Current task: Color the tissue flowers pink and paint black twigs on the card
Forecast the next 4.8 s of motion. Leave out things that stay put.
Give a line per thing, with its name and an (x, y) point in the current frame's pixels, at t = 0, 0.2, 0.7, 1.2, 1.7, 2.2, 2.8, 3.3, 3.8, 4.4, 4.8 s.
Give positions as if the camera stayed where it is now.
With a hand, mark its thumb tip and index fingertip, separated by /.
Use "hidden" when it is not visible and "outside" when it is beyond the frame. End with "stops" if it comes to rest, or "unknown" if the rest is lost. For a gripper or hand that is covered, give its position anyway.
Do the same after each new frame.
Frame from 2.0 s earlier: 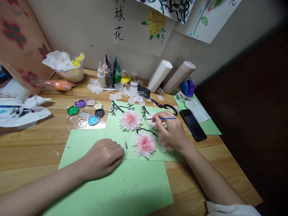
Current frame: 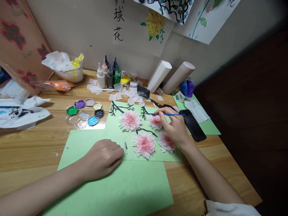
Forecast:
blue paintbrush: (166, 115) (164, 115) (166, 114) (164, 116) (164, 114) (173, 111) (207, 127) (201, 126) (169, 107) (164, 108) (164, 107)
left hand: (120, 153)/(115, 161) (120, 153)/(115, 161) (120, 153)/(115, 161) (120, 153)/(114, 161) (120, 153)/(114, 161) (118, 153)/(114, 161) (118, 156)/(109, 165) (123, 161)/(112, 164) (120, 156)/(112, 166) (118, 154)/(112, 164) (119, 154)/(112, 164)
right hand: (160, 113)/(156, 115) (158, 114)/(154, 116) (160, 113)/(155, 116) (158, 115)/(154, 118) (159, 113)/(156, 116) (169, 109)/(162, 109) (202, 125)/(197, 122) (197, 126)/(192, 123) (165, 108)/(161, 110) (161, 110)/(157, 111) (161, 109)/(158, 110)

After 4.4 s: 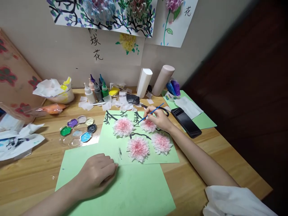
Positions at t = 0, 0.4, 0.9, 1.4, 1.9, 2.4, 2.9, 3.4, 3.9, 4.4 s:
blue paintbrush: (151, 113) (152, 112) (154, 111) (152, 112) (158, 106) (160, 104) (156, 106) (159, 106) (162, 104) (164, 104)
right hand: (149, 115)/(146, 117) (150, 114)/(147, 116) (151, 113)/(148, 115) (151, 113)/(148, 115) (155, 106)/(152, 110) (155, 103)/(151, 106) (153, 106)/(150, 108) (156, 107)/(152, 108) (159, 105)/(155, 107) (162, 104)/(159, 106)

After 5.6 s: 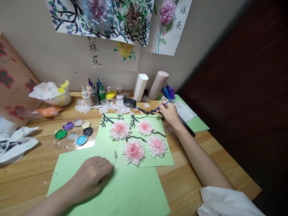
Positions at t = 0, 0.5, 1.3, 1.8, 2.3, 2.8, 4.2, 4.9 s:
blue paintbrush: (160, 107) (160, 108) (93, 127) (98, 121) (163, 114) (155, 117) (161, 106) (155, 109)
left hand: (106, 168)/(101, 179) (105, 168)/(102, 180) (109, 177)/(104, 181) (105, 176)/(100, 181) (106, 170)/(102, 179) stops
right hand: (160, 106)/(157, 108) (160, 106)/(157, 109) (89, 130)/(85, 133) (97, 121)/(93, 125) (156, 114)/(155, 114) (154, 117)/(149, 118) (168, 109)/(167, 108) (151, 110)/(148, 110)

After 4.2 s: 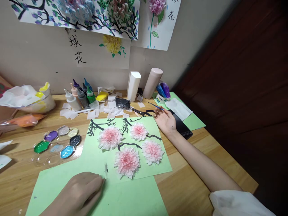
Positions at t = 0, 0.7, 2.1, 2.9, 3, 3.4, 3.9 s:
blue paintbrush: (156, 106) (150, 110) (149, 113) (152, 112) (151, 113) (152, 112) (151, 117)
right hand: (163, 109)/(163, 108) (145, 112)/(142, 112) (145, 114)/(141, 115) (147, 114)/(144, 115) (146, 115)/(143, 116) (147, 115)/(143, 115) (145, 119)/(140, 120)

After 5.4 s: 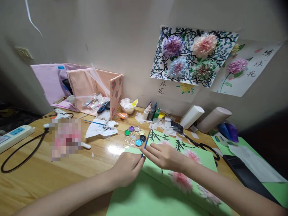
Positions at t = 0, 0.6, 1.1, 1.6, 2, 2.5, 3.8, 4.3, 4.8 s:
blue paintbrush: (146, 143) (154, 128) (153, 128) (249, 152) (222, 147) stops
left hand: (143, 157)/(138, 168) (133, 147)/(133, 150) (133, 146)/(134, 143) (153, 171)/(149, 178) (175, 180)/(172, 188) stops
right hand: (151, 153)/(142, 150) (152, 128)/(150, 132) (151, 129)/(149, 132) (239, 147)/(229, 147) (215, 145)/(210, 146) (217, 144)/(212, 145) (218, 145)/(214, 147) (219, 145)/(215, 147) (219, 144)/(213, 145)

